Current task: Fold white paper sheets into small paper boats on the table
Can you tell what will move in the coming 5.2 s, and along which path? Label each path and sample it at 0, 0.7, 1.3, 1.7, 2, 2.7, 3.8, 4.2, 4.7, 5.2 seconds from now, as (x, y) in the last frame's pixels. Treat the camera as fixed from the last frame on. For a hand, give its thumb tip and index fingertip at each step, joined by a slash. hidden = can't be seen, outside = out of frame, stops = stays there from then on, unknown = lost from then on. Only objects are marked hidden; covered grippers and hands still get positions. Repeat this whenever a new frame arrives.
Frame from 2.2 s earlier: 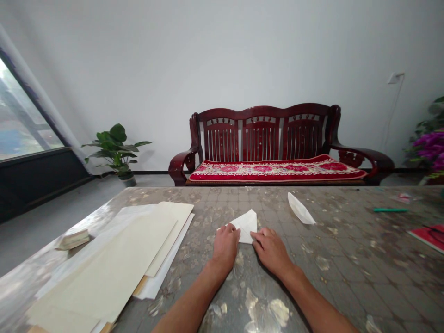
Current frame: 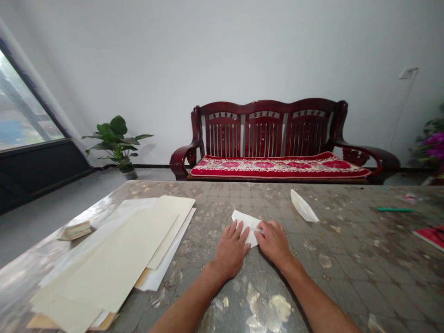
left hand: (249, 245)/(250, 229) (243, 240)/(246, 242) (243, 242)/(240, 249) (241, 241)/(239, 245) (240, 241)/(240, 241) (239, 241)/(239, 236) (245, 240)/(249, 241) (241, 235)/(246, 234) (241, 236)/(245, 233) (236, 233)/(239, 229)
right hand: (258, 231)/(258, 232) (256, 241)/(260, 246) (257, 238)/(261, 242) (261, 234)/(263, 237) (260, 233)/(263, 236) (253, 238)/(250, 242) (265, 248)/(252, 241) (259, 243)/(257, 248) (259, 240)/(257, 245) (256, 240)/(257, 246)

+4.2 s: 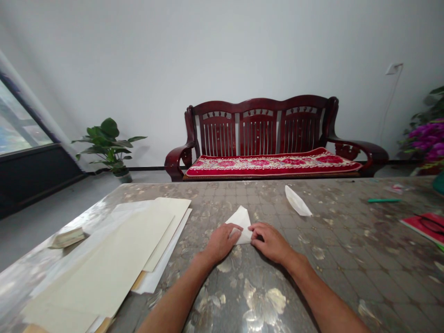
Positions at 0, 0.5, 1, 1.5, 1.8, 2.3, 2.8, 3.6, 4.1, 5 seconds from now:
left hand: (237, 232)/(242, 231) (237, 234)/(241, 231) (232, 231)/(235, 227) (231, 230)/(232, 222) (231, 230)/(233, 222) (231, 231)/(235, 225) (239, 231)/(239, 227) (239, 227)/(237, 226) (238, 226)/(237, 226) (222, 220)/(223, 218)
right hand: (255, 240)/(254, 244) (255, 237)/(253, 242) (252, 237)/(253, 242) (253, 237)/(252, 239) (252, 238)/(248, 238) (248, 238)/(243, 238) (249, 237)/(242, 235) (248, 235)/(247, 232) (250, 232)/(250, 232) (246, 234)/(247, 234)

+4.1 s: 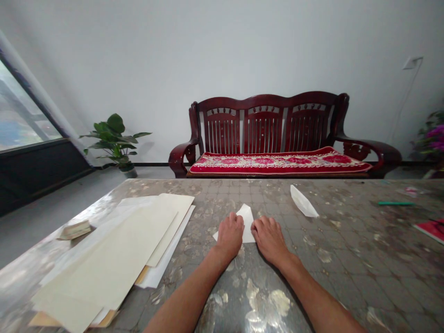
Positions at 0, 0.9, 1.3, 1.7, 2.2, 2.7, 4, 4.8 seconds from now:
white paper sheet being folded: (243, 225) (239, 227) (238, 225) (244, 225) (247, 224) (250, 227) (251, 233) (250, 233)
left hand: (242, 225)/(240, 224) (226, 218)/(227, 216) (246, 250)/(246, 234) (242, 251)/(249, 234) (249, 245)/(250, 229) (251, 253)/(252, 231) (241, 232)/(244, 234) (240, 230)/(240, 231)
right hand: (253, 231)/(253, 231) (250, 233)/(251, 232) (250, 232)/(251, 232) (258, 227)/(253, 226) (261, 226)/(258, 222) (273, 220)/(267, 216) (261, 231)/(257, 227) (261, 231)/(255, 233)

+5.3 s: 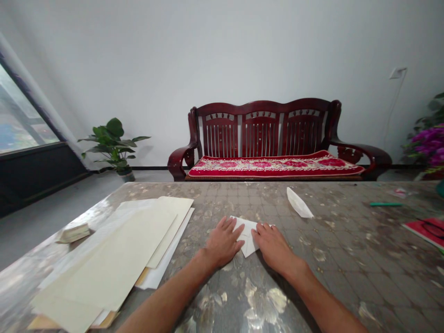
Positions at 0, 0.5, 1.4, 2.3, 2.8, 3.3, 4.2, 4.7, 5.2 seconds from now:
white paper sheet being folded: (248, 235) (249, 235) (250, 236) (247, 227) stops
left hand: (243, 242)/(245, 227) (245, 254)/(249, 235) (239, 236)/(243, 220) (234, 227)/(234, 231) (233, 235)/(238, 234) (233, 232)/(235, 235) (229, 223)/(223, 227) (237, 233)/(248, 232) (244, 247)/(249, 228)
right hand: (261, 238)/(253, 236) (264, 237)/(262, 244) (266, 238)/(269, 235) (266, 227)/(258, 227) (263, 234)/(255, 236) (264, 231)/(267, 238) (266, 229)/(268, 231) (266, 230)/(269, 224) (242, 244)/(242, 223)

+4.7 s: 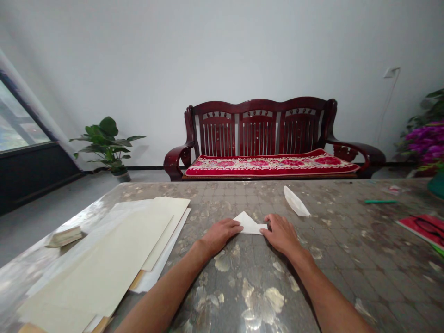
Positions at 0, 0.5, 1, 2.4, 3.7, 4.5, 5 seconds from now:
left hand: (234, 233)/(245, 231) (242, 247)/(246, 227) (229, 245)/(233, 228) (237, 232)/(237, 218) (238, 230)/(242, 221) stops
right hand: (263, 229)/(266, 222) (239, 243)/(239, 223) (249, 242)/(251, 223) (260, 230)/(262, 210) (261, 220)/(259, 209) stops

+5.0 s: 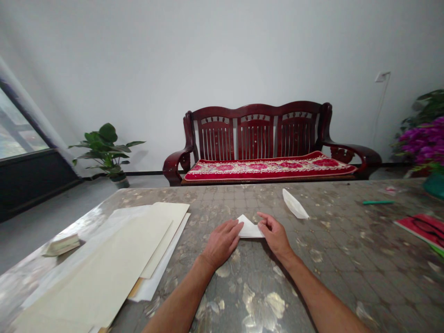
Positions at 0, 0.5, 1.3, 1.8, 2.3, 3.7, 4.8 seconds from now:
white paper sheet being folded: (246, 228) (247, 228) (242, 228) (243, 220) (244, 222) (244, 240) (238, 230)
left hand: (237, 237)/(244, 225) (236, 237)/(246, 225) (235, 231)/(231, 235) (238, 235)/(241, 226) (233, 232)/(239, 222) (228, 237)/(234, 221) (232, 235)/(231, 231)
right hand: (259, 224)/(257, 214) (260, 223)/(257, 214) (257, 223)/(255, 216) (256, 224)/(255, 217) (253, 225)/(251, 220) (251, 235)/(243, 229) (246, 234)/(243, 234)

